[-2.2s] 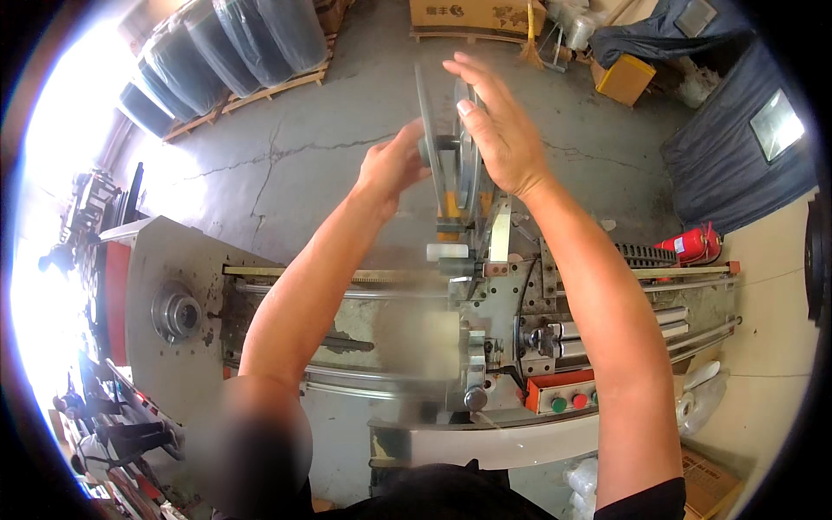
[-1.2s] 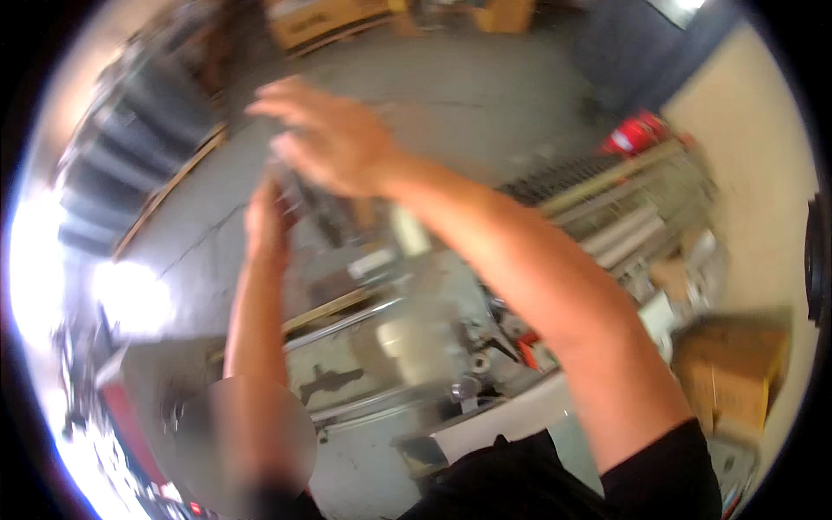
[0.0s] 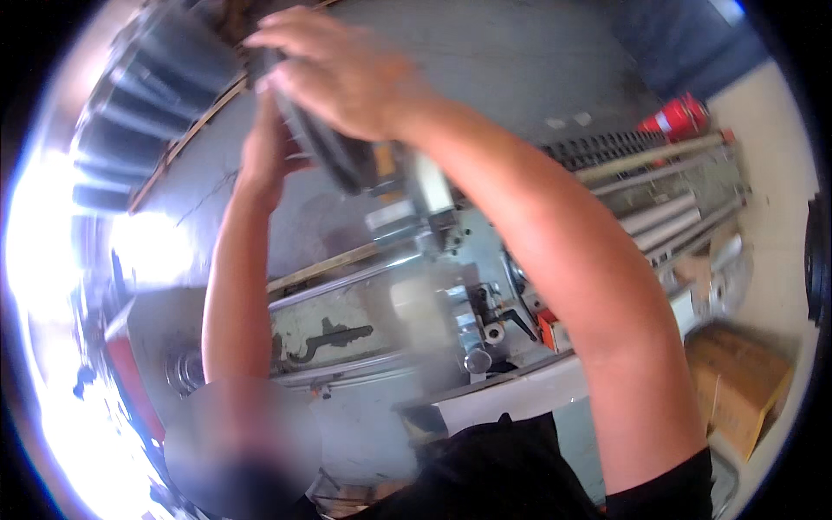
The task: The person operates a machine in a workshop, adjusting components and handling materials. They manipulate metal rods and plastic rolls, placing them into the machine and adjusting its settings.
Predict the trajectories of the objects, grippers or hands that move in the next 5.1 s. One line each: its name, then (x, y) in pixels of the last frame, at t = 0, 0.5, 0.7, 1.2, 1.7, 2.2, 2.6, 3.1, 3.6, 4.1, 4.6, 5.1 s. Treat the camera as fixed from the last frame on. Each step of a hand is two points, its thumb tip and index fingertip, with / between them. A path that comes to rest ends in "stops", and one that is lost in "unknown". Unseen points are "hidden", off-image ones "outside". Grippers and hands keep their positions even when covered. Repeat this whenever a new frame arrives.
round metal reel disc with hub: (306, 123) (328, 107) (331, 109) (331, 110) (323, 112) (348, 118) (301, 119) (328, 103) (314, 107) (316, 116) (310, 121) (310, 121)
thin clear plastic film strip: hidden hidden hidden hidden hidden hidden hidden (377, 222) (420, 282) (432, 308) (378, 237) (416, 224)
left hand: (266, 84)/(303, 105) (279, 98)/(300, 106) (306, 98)/(331, 105) (287, 85)/(324, 109) (280, 98)/(322, 89) (326, 94)/(329, 92) (323, 164)/(359, 167) (379, 237)/(399, 242) (426, 302)/(450, 300) (444, 336)/(468, 331) (426, 351)/(440, 344) (349, 231)/(350, 231)
right hand: (273, 80)/(263, 41) (287, 70)/(257, 40) (287, 67)/(261, 36) (283, 63)/(260, 33) (278, 63)/(260, 28) (302, 51)/(288, 17) (289, 122)/(266, 84) (255, 7)/(271, 9) (322, 50)/(324, 32) (295, 72)/(289, 31) (363, 226)/(358, 237) (408, 208)/(398, 222)

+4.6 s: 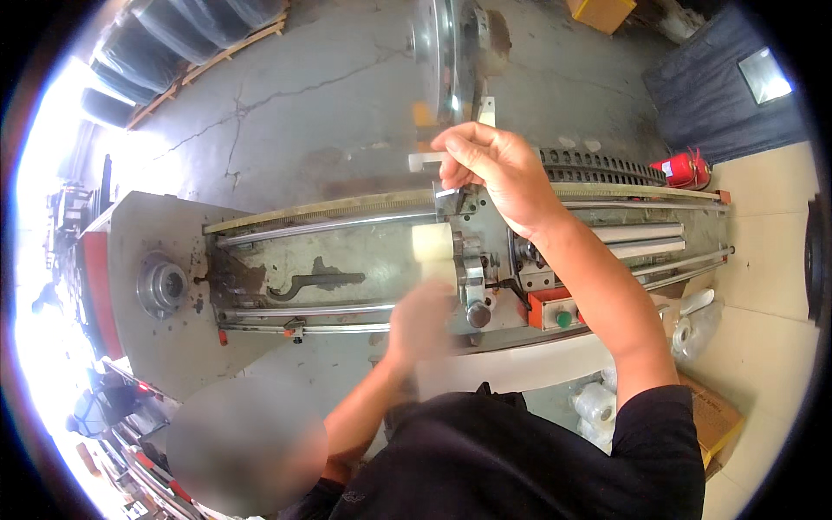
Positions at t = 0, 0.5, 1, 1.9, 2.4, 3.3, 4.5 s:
thin clear plastic film strip: (439, 162) (459, 173) (464, 183) (505, 243) (492, 250) (467, 205) (430, 188)
left hand: (436, 291)/(449, 290) (381, 169)/(379, 170) (415, 138)/(412, 141) (420, 118)/(423, 117) (420, 170)/(422, 170) (437, 168)/(446, 173) (409, 161)/(415, 157)
right hand: (454, 136)/(436, 148) (477, 145)/(461, 156) (473, 155)/(464, 155) (516, 237)/(509, 221) (505, 249)/(498, 236) (501, 236)/(491, 232) (437, 197)/(438, 195)

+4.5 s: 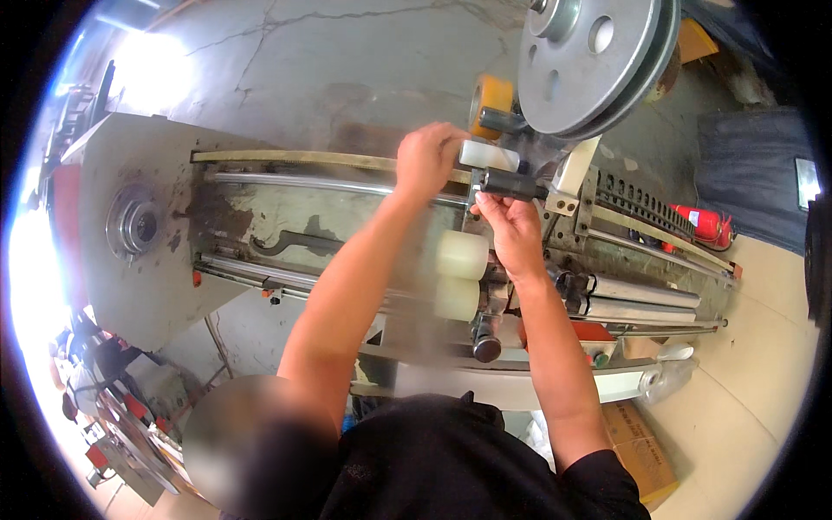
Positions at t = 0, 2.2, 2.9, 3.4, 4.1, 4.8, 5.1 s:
left hand: (455, 139)/(462, 136) (455, 177)/(456, 178) (453, 185)/(451, 187) (343, 327)/(346, 315) (354, 421)/(356, 411) (351, 415)/(349, 403) (374, 354)/(364, 335)
right hand: (479, 198)/(481, 194) (488, 373)/(494, 360) (503, 387)/(509, 374) (490, 383)/(493, 369) outside (515, 419)/(510, 408) (685, 320)/(684, 314)

